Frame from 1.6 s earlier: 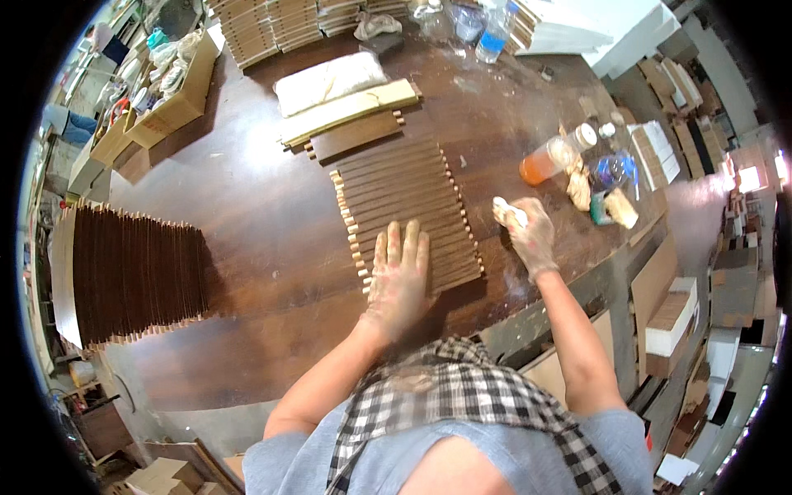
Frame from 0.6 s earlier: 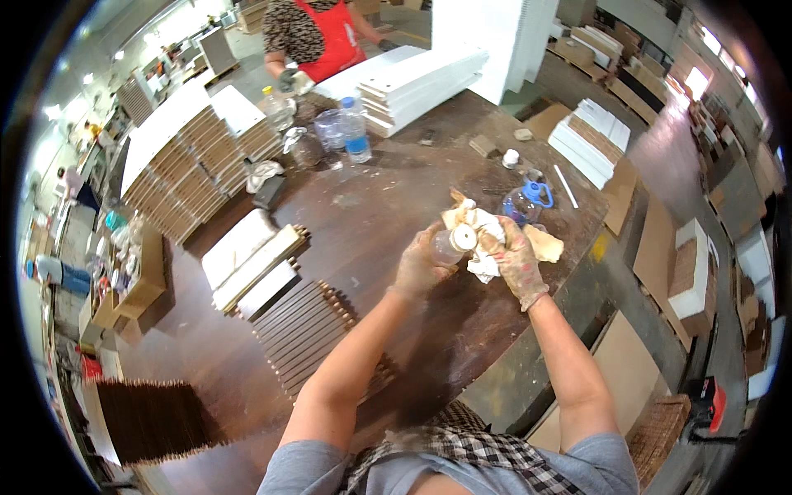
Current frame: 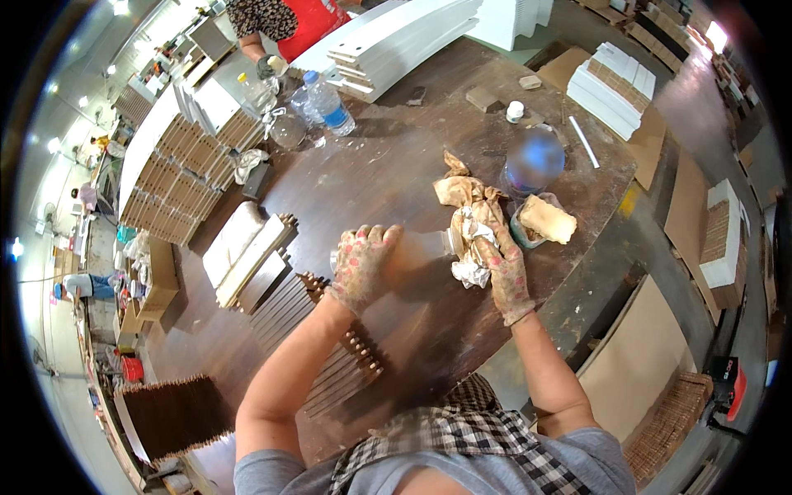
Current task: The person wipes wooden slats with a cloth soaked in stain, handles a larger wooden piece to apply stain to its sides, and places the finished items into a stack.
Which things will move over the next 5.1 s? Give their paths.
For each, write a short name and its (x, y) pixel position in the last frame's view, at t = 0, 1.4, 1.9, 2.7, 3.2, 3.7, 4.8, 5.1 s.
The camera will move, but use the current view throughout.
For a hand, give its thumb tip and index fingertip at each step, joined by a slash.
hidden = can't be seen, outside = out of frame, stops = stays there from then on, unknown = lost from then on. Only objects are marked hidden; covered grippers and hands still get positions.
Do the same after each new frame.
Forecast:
stained white cloth: (475, 243) (349, 372) (384, 353) (374, 355) (384, 346) (394, 320) (310, 300) (307, 274)
white-capped bottle of orange stain: (406, 252) (366, 232) stops
left hand: (398, 263)/(397, 226) (353, 404)/(325, 366) (357, 401)/(333, 367) (352, 396)/(329, 366) (352, 397)/(332, 368) (354, 397)/(334, 366) (307, 320)/(283, 293) (311, 325)/(286, 296)
right hand: (479, 242)/(475, 221) (360, 386)/(352, 370) (382, 366)/(383, 350) (372, 360)/(374, 351) (378, 350)/(386, 344) (390, 318)/(396, 316) (312, 302)/(318, 295) (306, 275)/(314, 268)

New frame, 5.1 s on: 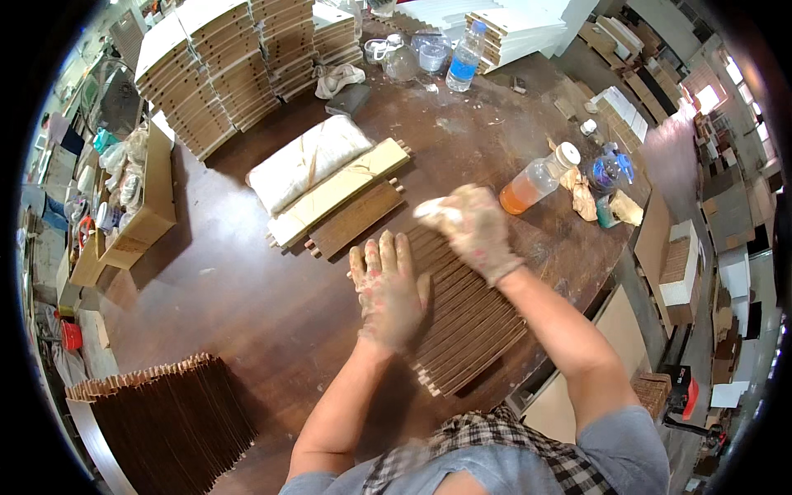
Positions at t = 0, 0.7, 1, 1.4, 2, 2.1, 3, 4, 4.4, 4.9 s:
stained white cloth: (437, 213) (469, 191) (461, 199) (472, 214) (469, 217) (436, 212) (514, 259) (488, 268) (465, 298) (499, 327)
left hand: (425, 278)/(400, 237) (425, 271)/(398, 231) (427, 281)/(402, 238) (419, 280)/(396, 239) (415, 273)/(392, 235) (414, 272)/(390, 234) (463, 371)/(437, 327) (449, 368)/(412, 325) (443, 360)/(404, 328) (445, 357)/(405, 323)
right hand: (439, 214)/(446, 207) (457, 190)/(467, 186) (460, 195)/(467, 193) (465, 210)/(476, 209) (469, 220)/(472, 213) (438, 227)/(443, 214) (519, 261)/(521, 251) (484, 269)/(480, 255) (458, 309)/(462, 290) (496, 335)/(501, 321)

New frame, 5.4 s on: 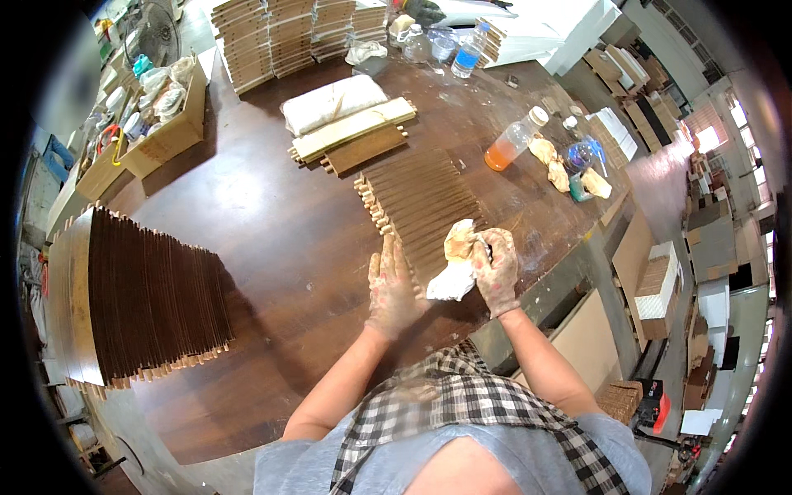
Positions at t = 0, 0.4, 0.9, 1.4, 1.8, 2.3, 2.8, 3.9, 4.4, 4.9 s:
stained white cloth: (458, 257) (386, 301) (560, 121) (538, 120) (576, 170) (545, 220) (549, 193) (521, 251) (491, 222) (488, 206)
white-capped bottle of orange stain: (514, 140) (514, 140) (514, 140) (524, 145) (537, 175) (537, 172) (522, 162) (533, 162) stops
left hand: (428, 284)/(394, 242) (400, 278)/(386, 244) (413, 298)/(378, 245) (417, 286)/(389, 254) (522, 203)/(530, 154) (533, 181)/(544, 166) (524, 183)/(510, 150) (447, 287)/(449, 242) (436, 301)/(423, 244) (442, 303)/(418, 241)
right hand: (479, 244)/(480, 240) (392, 308)/(383, 296) (563, 112)/(562, 102) (529, 117)/(533, 104) (574, 161)/(572, 151) (558, 191)/(543, 186) (566, 171)/(551, 165) (510, 240)/(519, 239) (487, 218)/(490, 215) (481, 194)/(484, 189)

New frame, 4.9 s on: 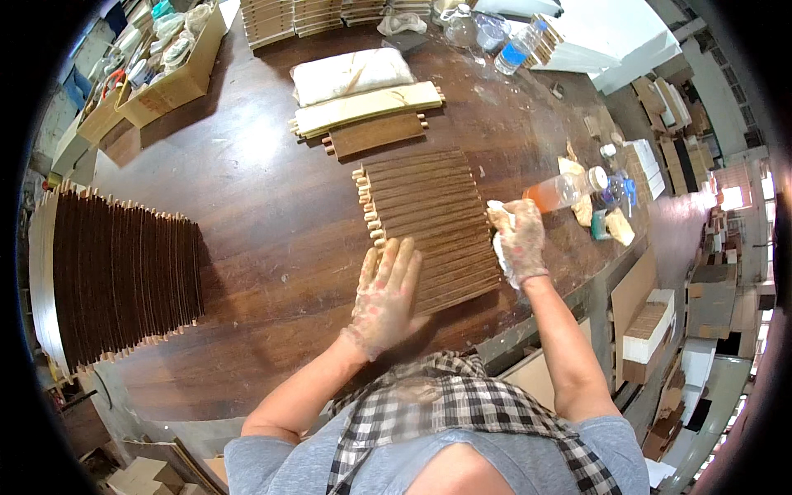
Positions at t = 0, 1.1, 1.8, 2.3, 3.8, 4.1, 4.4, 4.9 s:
stained white cloth: (500, 229) (377, 231) (367, 199) (473, 154) (477, 184) (475, 197) (454, 246) (432, 275)
left hand: (424, 321)/(414, 253) (410, 312)/(394, 256) (398, 258)/(368, 193) (388, 206)/(372, 165) (406, 231)/(371, 170) (426, 316)/(427, 251) (416, 317)/(411, 257) (408, 305)/(397, 255)
right hand: (496, 214)/(501, 209) (372, 247)/(374, 240) (374, 204)/(377, 194) (460, 156)/(468, 158) (482, 187)/(485, 180) (479, 204)/(479, 197) (468, 256)/(470, 247) (452, 280)/(453, 271)

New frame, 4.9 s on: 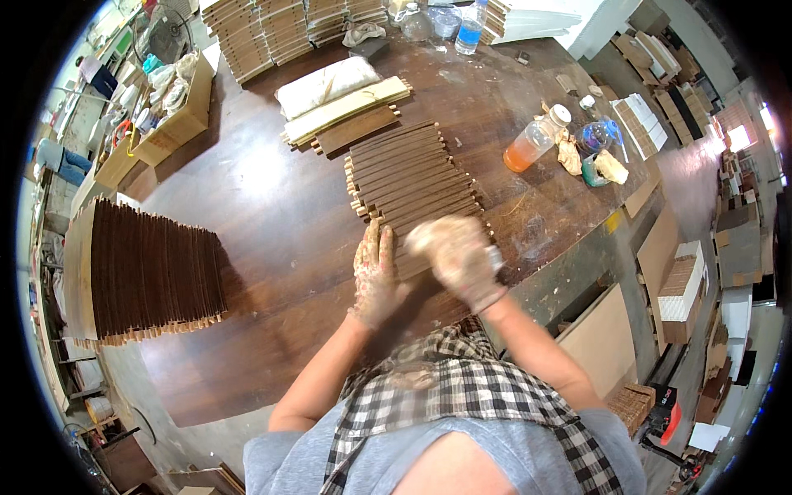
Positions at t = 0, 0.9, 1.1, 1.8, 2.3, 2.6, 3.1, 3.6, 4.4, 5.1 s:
stained white cloth: (422, 239) (476, 245) (428, 229) (424, 235) (507, 231) (494, 269) (459, 254) (469, 255) (421, 287) (506, 281)
row of dark wooden slats: (412, 198) (409, 182) (409, 175) stops
single wooden slat with dowels: hidden hidden hidden hidden hidden (439, 258) (451, 277) (459, 284) (450, 281) (446, 274)
left hand: (411, 276)/(385, 226) (407, 253)/(375, 209) (405, 258)/(384, 217) (403, 259)/(392, 220) (406, 260)/(376, 225) (426, 295)/(415, 268) (453, 294)/(441, 255) (455, 305)/(445, 268) (431, 333)/(436, 314) (440, 307)/(433, 269)
right hand: (441, 239)/(441, 231) (457, 231)/(460, 226) (426, 238)/(426, 230) (427, 243)/(424, 243) (505, 216)/(508, 200) (490, 254)/(484, 239) (468, 260)/(465, 251) (477, 261)/(472, 257) (430, 299)/(424, 295) (456, 286)/(451, 287)

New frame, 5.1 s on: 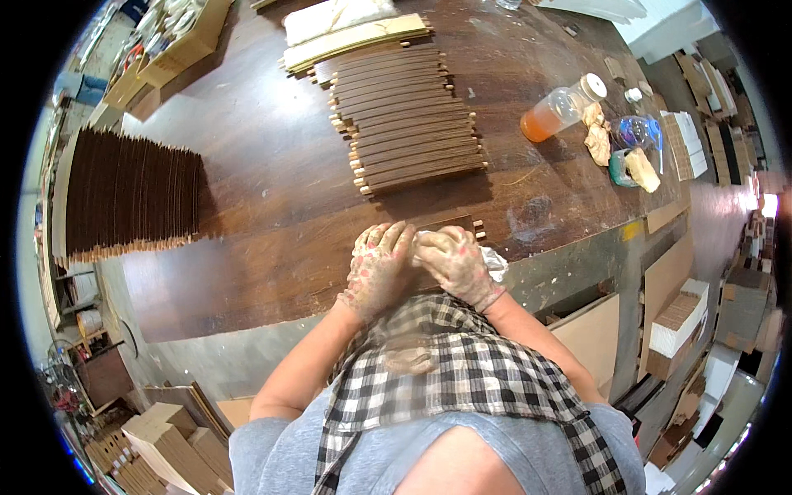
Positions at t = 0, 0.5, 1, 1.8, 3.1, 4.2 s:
stained white cloth: (491, 261) (448, 212) (408, 144) (376, 213) (636, 217) (503, 208)
single wooden slat with dowels: (427, 235) (449, 207) (418, 187) (385, 153) (393, 167) (422, 207)
tan wrapped stain applicator: (641, 170) (641, 170) (641, 170) (641, 170) (639, 169) (467, 152)
left hand: (412, 269)/(412, 226) (429, 252)/(432, 212) (364, 205)/(406, 193) (344, 174)/(395, 156) (343, 160)/(415, 153) (419, 221)/(433, 202)
right hand: (433, 251)/(428, 251) (465, 231)/(467, 209) (413, 171)/(405, 151) (396, 238)/(383, 224) (638, 182)/(658, 166) (477, 194)/(491, 141)

